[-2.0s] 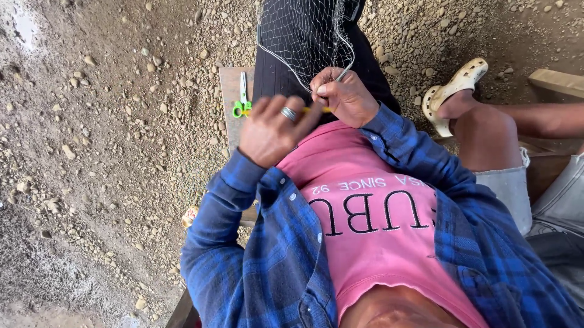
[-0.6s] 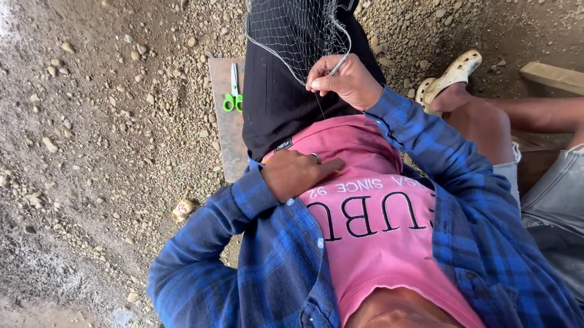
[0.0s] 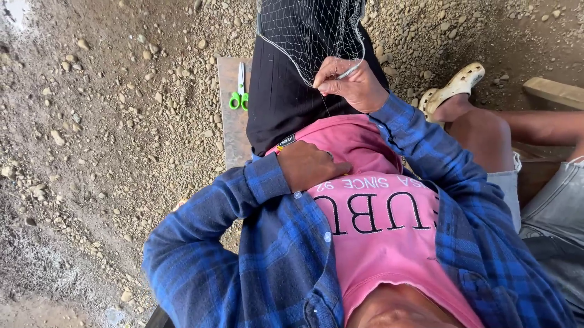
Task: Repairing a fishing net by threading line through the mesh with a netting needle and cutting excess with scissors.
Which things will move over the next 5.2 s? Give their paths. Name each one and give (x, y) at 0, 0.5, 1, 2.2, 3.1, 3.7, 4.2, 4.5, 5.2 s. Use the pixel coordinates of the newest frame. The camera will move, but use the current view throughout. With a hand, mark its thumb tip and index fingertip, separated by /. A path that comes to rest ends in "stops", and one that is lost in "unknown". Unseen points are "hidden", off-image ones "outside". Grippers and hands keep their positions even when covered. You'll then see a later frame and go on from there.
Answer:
yellow netting needle: (285, 149) (290, 144) (291, 143) (335, 148) (318, 84) (349, 84) (84, 74) (61, 97) (57, 110)
white mesh fishing net: (310, 35) (309, 38) (309, 40) (328, 22) (327, 26) (323, 24) stops
left hand: (333, 173)/(347, 170) (334, 171)/(349, 173) (334, 169)/(347, 172) (355, 157)/(376, 142) (311, 84)/(321, 76) (334, 91)/(347, 78) (110, 81)/(124, 74) (58, 102)/(85, 89) (78, 115)/(79, 99)
right hand: (318, 87)/(315, 85) (309, 94)/(306, 93) (310, 99)/(313, 99) (362, 69)/(359, 56) (358, 68)/(356, 67) (349, 78)/(346, 75) (351, 74)/(345, 65) (345, 78)/(342, 72) (344, 77)/(344, 78)

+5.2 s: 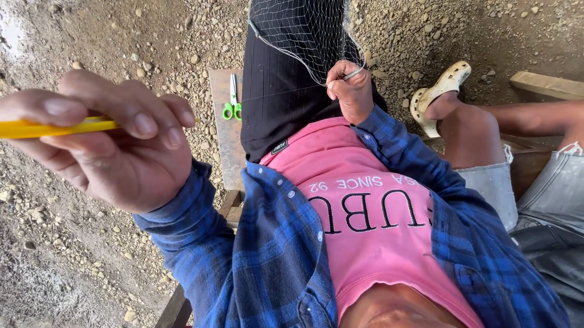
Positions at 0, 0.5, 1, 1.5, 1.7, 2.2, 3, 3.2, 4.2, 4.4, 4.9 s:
yellow netting needle: (50, 128) (131, 187) (305, 94) (320, 89) (337, 87) (60, 128) (159, 59) (309, 87) (487, 201) (517, 218) (543, 228)
left hand: (69, 132)/(70, 117) (168, 188)/(177, 187) (297, 98)/(303, 90) (312, 92)/(317, 85) (325, 96)/(332, 82) (71, 133)/(80, 116) (179, 95)/(165, 74) (302, 95)/(302, 84) (468, 196)/(491, 191) (495, 212)/(523, 207) (520, 221)/(548, 222)
right hand: (329, 83)/(329, 84) (318, 87)/(331, 72) (343, 71)/(342, 71) (343, 73)/(341, 76) (333, 80)/(330, 80) (335, 76)/(334, 74) (333, 80)/(332, 81) (340, 77)/(338, 76) (341, 71)/(343, 64) (342, 71)/(343, 65) (335, 85)/(336, 80)

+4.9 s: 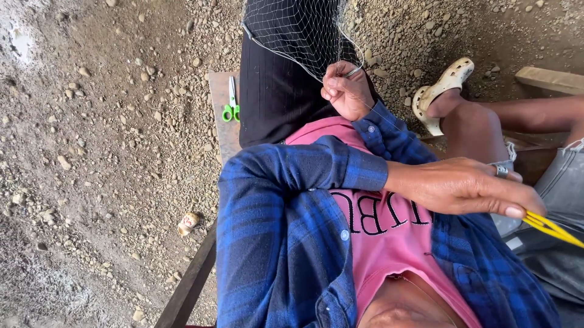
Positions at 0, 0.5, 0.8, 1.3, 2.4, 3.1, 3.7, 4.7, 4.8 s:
yellow netting needle: (538, 222) (540, 208) (538, 201) (323, 72) (322, 77) (299, 84) (395, 66) (267, 139) (241, 100)
white mesh fishing net: (299, 33) (301, 38) (302, 39) (306, 32) (306, 26) (299, 18) (300, 23) (295, 34) (295, 33)
left hand: (514, 215)/(544, 217) (515, 203)/(539, 212) (512, 197)/(539, 202) (308, 78)/(318, 70) (309, 86)/(317, 81) (354, 75)/(357, 73) (380, 78)/(388, 62) (265, 142)/(275, 138) (234, 105)/(245, 83)
right hand: (328, 81)/(329, 77) (330, 93)/(327, 91) (326, 97)/(326, 95) (329, 89)/(329, 87) (330, 84)/(334, 81) (324, 94)/(334, 90) (323, 80)/(327, 77) (322, 84)/(321, 83) (323, 80)/(322, 79)

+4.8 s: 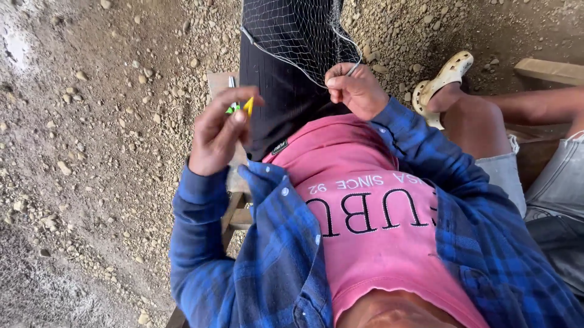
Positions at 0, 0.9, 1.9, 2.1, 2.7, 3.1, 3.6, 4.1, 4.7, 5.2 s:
yellow netting needle: (248, 108) (202, 176) (262, 71) (266, 67) (281, 78) (282, 81) (262, 114) (218, 167) (208, 160) (277, 56)
white mesh fishing net: (297, 36) (277, 38) (291, 37) (294, 37) (288, 36) (284, 36) (289, 33) (290, 37) (289, 35) (301, 23)
left hand: (242, 113)/(252, 90) (248, 179)/(262, 175) (281, 74)/(289, 71) (279, 68)/(293, 71) (310, 83)/(309, 86) (321, 100)/(319, 104) (258, 121)/(262, 98) (275, 163)/(293, 146) (261, 157)/(281, 151) (302, 57)/(309, 57)
right hand: (326, 83)/(325, 81) (279, 102)/(280, 101) (320, 78)/(314, 86) (322, 79)/(313, 88) (314, 86)/(316, 98) (310, 84)/(310, 94) (323, 82)/(313, 82) (310, 84)/(311, 86) (314, 80)/(312, 77) (346, 72)/(347, 70)

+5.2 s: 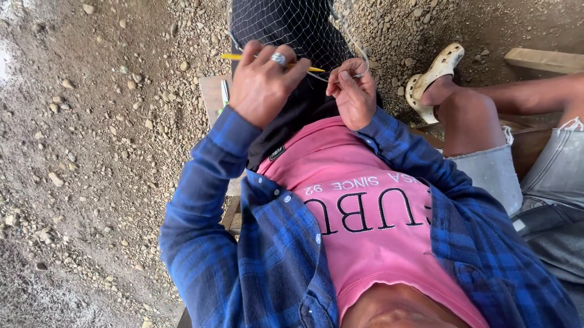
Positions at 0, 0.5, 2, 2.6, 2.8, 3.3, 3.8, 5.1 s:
yellow netting needle: (272, 63) (288, 48) (320, 76) (401, 151) (476, 179) (533, 214) (539, 206) (306, 109)
white mesh fishing net: (294, 27) (302, 22) (291, 29) (295, 32) (296, 32) (300, 31) (299, 35) (299, 39)
left hand: (298, 63)/(304, 63) (303, 47)/(312, 61) (338, 103)/(340, 104) (412, 144)/(421, 157) (443, 170)/(492, 175) (502, 208)/(543, 202) (508, 204)/(545, 195) (294, 121)/(304, 107)
right hand: (341, 75)/(343, 73) (341, 77)/(342, 76) (338, 89)/(333, 81) (343, 77)/(337, 75) (344, 79)/(338, 70) (342, 74)/(342, 70) (336, 84)/(338, 79) (336, 97)/(332, 94)

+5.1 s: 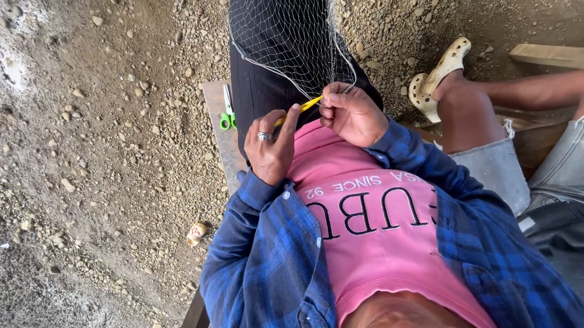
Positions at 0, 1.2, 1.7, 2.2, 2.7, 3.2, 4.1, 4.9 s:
yellow netting needle: (299, 109) (326, 89) (308, 95) (316, 132) (262, 119) (300, 141) (312, 153) (349, 163)
white mesh fishing net: (292, 42) (292, 33) (288, 33) (281, 40) (279, 38) (275, 43) (284, 33) (292, 44)
left hand: (288, 122)/(297, 108) (308, 108)/(325, 88) (291, 105)/(305, 87) (334, 136)/(342, 134) (258, 130)/(267, 116) (284, 150)/(301, 137) (292, 161)/(313, 146) (324, 163)/(351, 155)
right hand: (330, 97)/(326, 95) (316, 96)/(320, 92) (316, 86)/(315, 85) (308, 92)/(308, 91) (309, 83)/(310, 82) (299, 95)/(297, 90) (330, 75)/(331, 70) (331, 93)/(329, 89)

